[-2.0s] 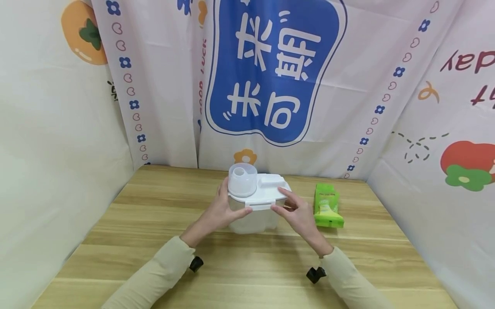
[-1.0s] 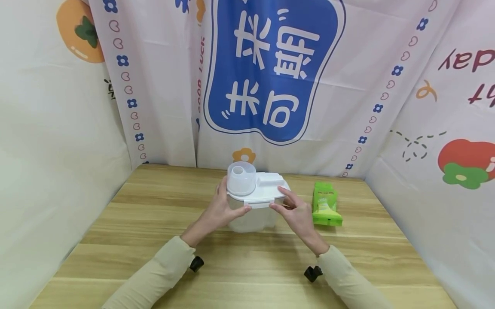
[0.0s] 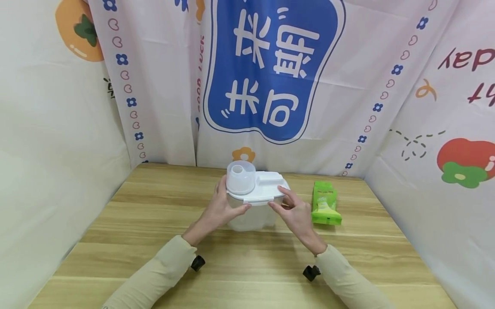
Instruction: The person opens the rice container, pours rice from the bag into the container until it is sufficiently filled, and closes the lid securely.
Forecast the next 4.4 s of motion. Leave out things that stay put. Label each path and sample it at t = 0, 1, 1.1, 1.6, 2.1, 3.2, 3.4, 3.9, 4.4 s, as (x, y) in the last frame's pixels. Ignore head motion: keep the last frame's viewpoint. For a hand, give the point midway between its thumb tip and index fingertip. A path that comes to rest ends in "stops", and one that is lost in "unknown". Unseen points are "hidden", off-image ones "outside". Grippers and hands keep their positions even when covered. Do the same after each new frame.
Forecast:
left hand: (235, 189) (235, 189) (235, 190) (234, 189) (233, 188) (230, 186) (229, 186) (227, 181) (223, 177)
right hand: (267, 196) (266, 198) (266, 198) (266, 198) (270, 195) (280, 177) (276, 178) (269, 180) (267, 186)

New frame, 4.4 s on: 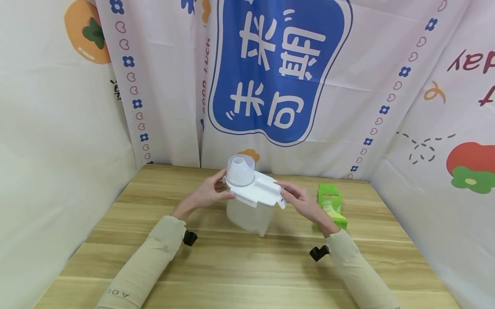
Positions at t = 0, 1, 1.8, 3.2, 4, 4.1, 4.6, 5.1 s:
left hand: (227, 179) (227, 183) (252, 200) (255, 203) (255, 203) (256, 202) (258, 201) (265, 201)
right hand: (271, 188) (268, 194) (267, 197) (267, 199) (267, 198) (268, 198) (269, 196) (274, 189)

